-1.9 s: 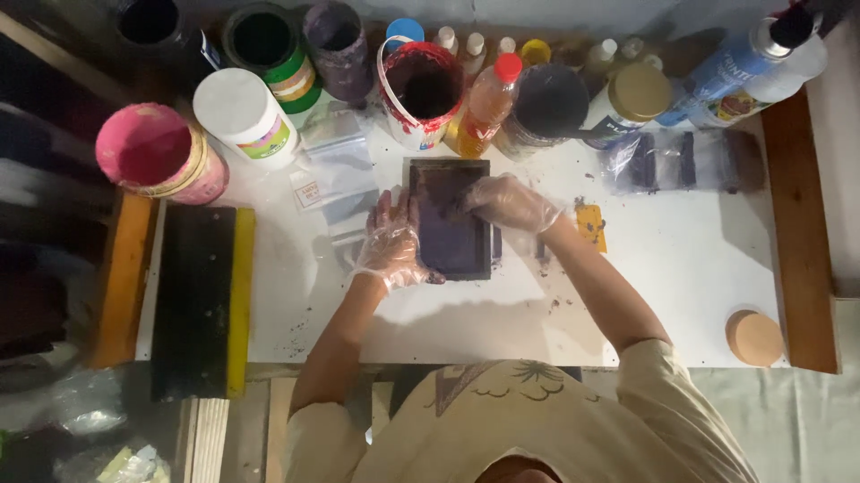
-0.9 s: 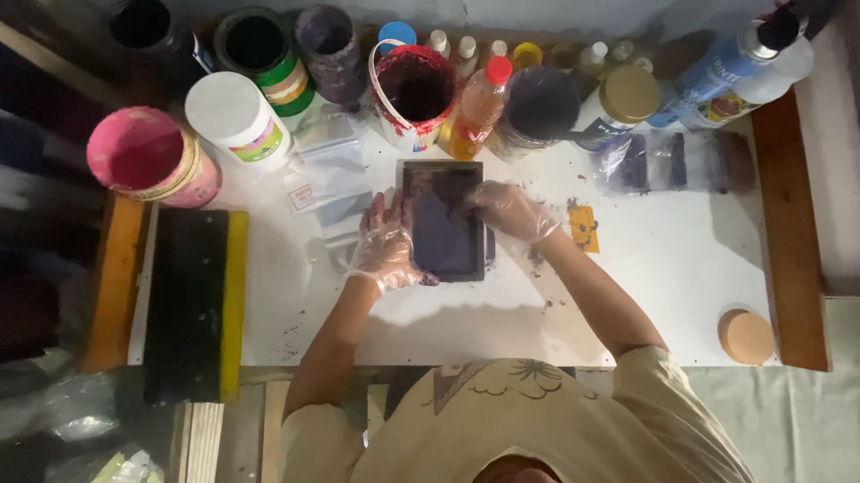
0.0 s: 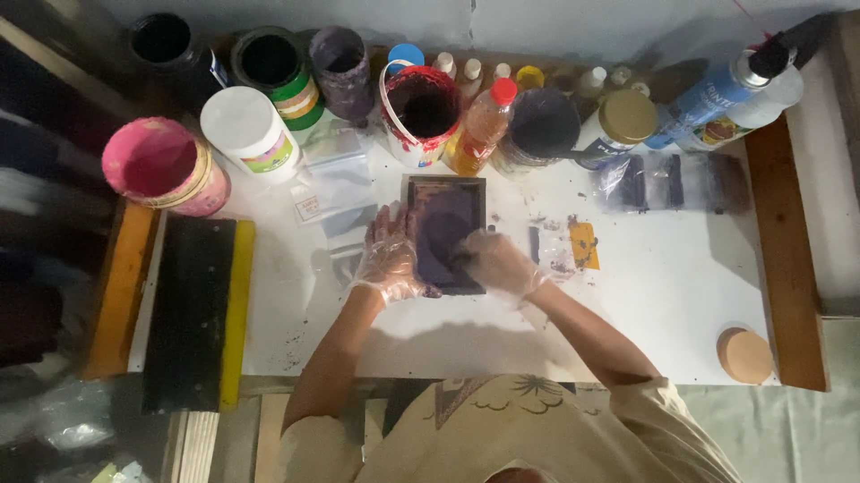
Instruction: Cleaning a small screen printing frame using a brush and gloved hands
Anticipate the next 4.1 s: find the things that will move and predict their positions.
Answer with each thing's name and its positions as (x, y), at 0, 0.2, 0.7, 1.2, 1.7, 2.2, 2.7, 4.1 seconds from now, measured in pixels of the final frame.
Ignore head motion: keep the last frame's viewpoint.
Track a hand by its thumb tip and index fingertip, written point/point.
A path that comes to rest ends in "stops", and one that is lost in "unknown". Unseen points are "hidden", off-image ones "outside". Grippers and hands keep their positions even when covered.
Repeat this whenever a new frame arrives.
left hand: (440, 297)/(412, 213) (433, 295)/(415, 213) (422, 255)/(424, 211) (430, 291)/(416, 212) (439, 277)/(417, 207) (434, 292)/(417, 212) (434, 296)/(416, 211) (421, 247)/(423, 210)
right hand: (458, 255)/(458, 257) (459, 221)/(459, 214) (447, 251)/(447, 255) (463, 241)/(461, 234) (468, 246)/(466, 238) (446, 281)/(447, 274) (459, 224)/(459, 218) (454, 256)/(451, 252)

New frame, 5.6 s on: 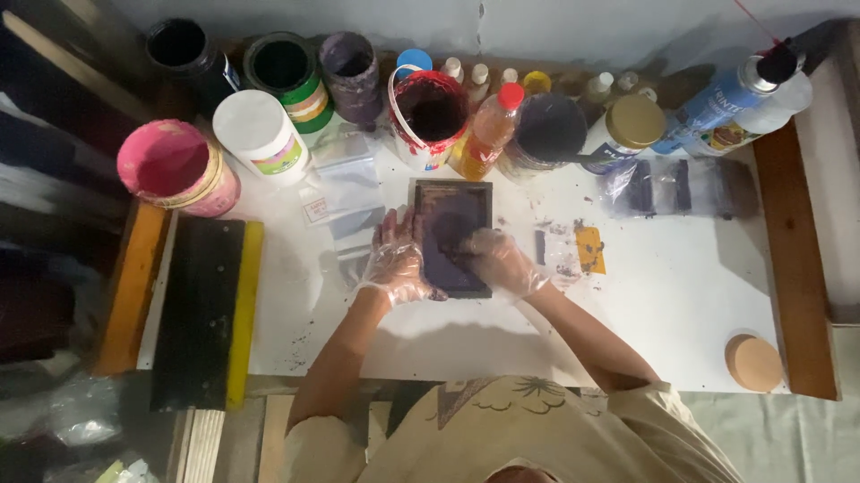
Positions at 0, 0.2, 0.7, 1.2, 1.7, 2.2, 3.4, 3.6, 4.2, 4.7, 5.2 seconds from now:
left hand: (442, 299)/(421, 215) (435, 297)/(423, 215) (447, 302)/(419, 212) (441, 300)/(422, 216) (434, 250)/(430, 211) (439, 296)/(421, 215) (443, 268)/(418, 212) (432, 232)/(410, 219) (425, 234)/(403, 230) (430, 238)/(404, 227) (426, 231)/(403, 210)
right hand: (454, 259)/(453, 254) (464, 270)/(458, 263) (478, 245)/(466, 242) (473, 225)/(477, 230) (464, 284)/(471, 291) (467, 276)/(469, 266) (555, 235)/(558, 235) (580, 231)/(571, 231) (603, 240)/(595, 211) (593, 227)/(584, 205) (587, 237)/(581, 215)

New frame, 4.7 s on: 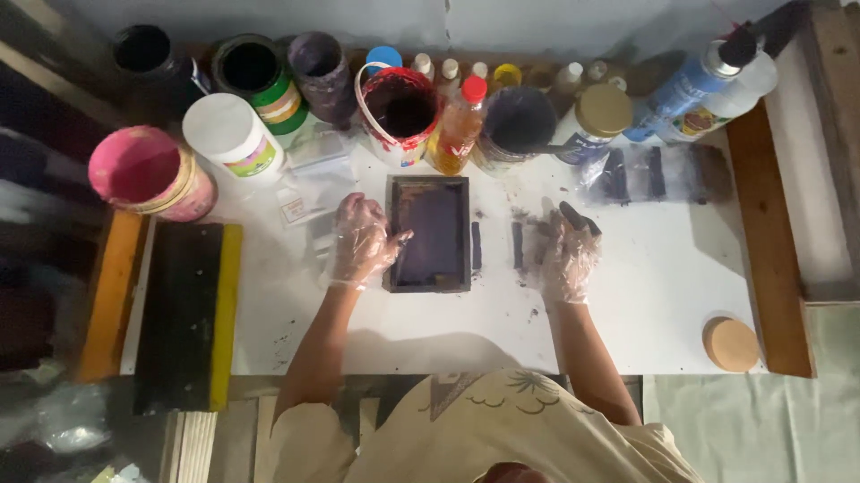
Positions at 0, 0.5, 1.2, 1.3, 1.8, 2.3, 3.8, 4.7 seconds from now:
small wooden screen printing frame: (430, 233) (431, 233) (429, 232) (428, 230) (418, 226) (378, 224) (226, 333) (216, 336)
left hand: (412, 237)/(386, 227) (407, 230)/(383, 210) (400, 229)/(385, 218) (399, 223)/(385, 213) (388, 223)/(374, 218) (351, 223)/(329, 224) (183, 330)/(124, 321) (184, 311)/(152, 310)
right hand: (564, 220)/(557, 199) (561, 231)/(556, 208) (556, 227)/(545, 232) (546, 227)/(539, 224) (540, 237)/(536, 225) (563, 235)/(556, 215) (264, 375)/(287, 382) (424, 290)/(386, 282)

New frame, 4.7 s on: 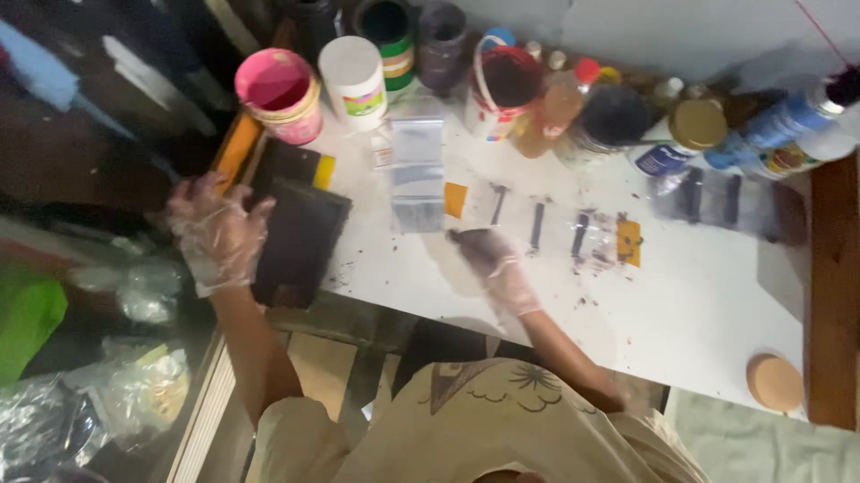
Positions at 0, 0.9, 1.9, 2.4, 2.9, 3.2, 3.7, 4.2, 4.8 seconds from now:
clear plastic strip with dark printed stripes: (537, 225) (537, 225) (538, 219) (538, 217) (537, 217) (537, 217) (540, 219) (539, 219) (596, 226)
left hand: (275, 204)/(249, 198) (478, 185)/(476, 170) (468, 173)/(464, 168) (479, 186)/(474, 176) (477, 184)/(476, 178) (478, 183)/(476, 179) (482, 187)/(478, 180) (482, 188)/(479, 182) (535, 197)/(533, 189)
right hand: (476, 249)/(442, 235) (630, 220)/(636, 219) (619, 218)/(628, 215) (604, 225)/(616, 223) (601, 227)/(619, 224) (605, 230)/(620, 227) (607, 228)/(618, 223) (616, 225)/(627, 218) (677, 243)/(680, 242)

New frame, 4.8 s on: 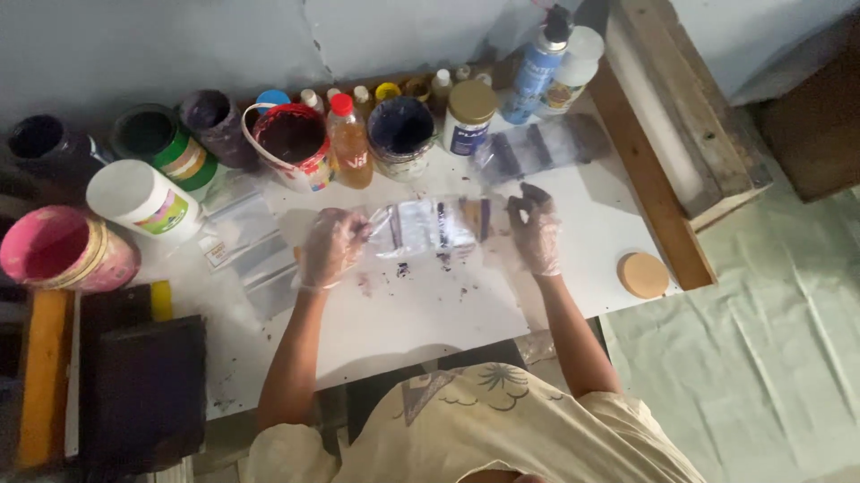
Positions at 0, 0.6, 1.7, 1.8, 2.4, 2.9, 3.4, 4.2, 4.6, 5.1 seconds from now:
clear plastic strip with dark printed stripes: (438, 224) (535, 154) (539, 141) stops
left hand: (369, 227)/(364, 221) (475, 165)/(468, 161) (481, 137)/(477, 139) (482, 143)/(478, 140) (392, 253)/(384, 256) (381, 263)/(377, 252) (326, 266)/(327, 255) (312, 289)/(306, 283) (298, 281)/(295, 280) (222, 243)/(224, 237)
right hand: (511, 204)/(513, 202) (598, 131)/(608, 132) (604, 102)/(613, 97) (595, 110)/(604, 101) (439, 208)/(438, 210) (383, 255)/(382, 249) (388, 254)/(397, 261) (389, 261)/(398, 264) stops

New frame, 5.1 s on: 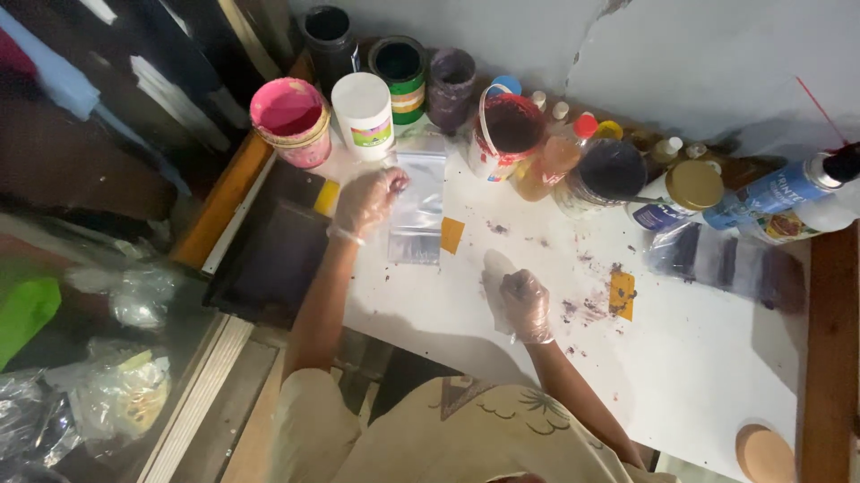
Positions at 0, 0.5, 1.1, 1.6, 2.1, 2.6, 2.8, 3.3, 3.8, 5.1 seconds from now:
blank clear plastic strip: (417, 207) (417, 143) (424, 129) (496, 219) (512, 223) (526, 257) (534, 266) (529, 267) (520, 263) (533, 268)
left hand: (400, 187)/(403, 183) (404, 104)/(405, 104) (430, 86)/(441, 87) (529, 187)/(529, 186) (504, 158)/(513, 166) (494, 209)/(492, 211) (498, 227)/(494, 227) (476, 235)/(470, 231) (476, 231)/(470, 227) (484, 210)/(493, 211)
right hand: (502, 281)/(508, 286) (499, 280)/(504, 285) (521, 279)/(510, 287) (571, 269)/(544, 233) (491, 289)/(481, 270) (579, 271)/(592, 268) (596, 283)/(604, 280) (610, 269)/(615, 274) (609, 230)/(605, 224) (628, 240)/(613, 234)

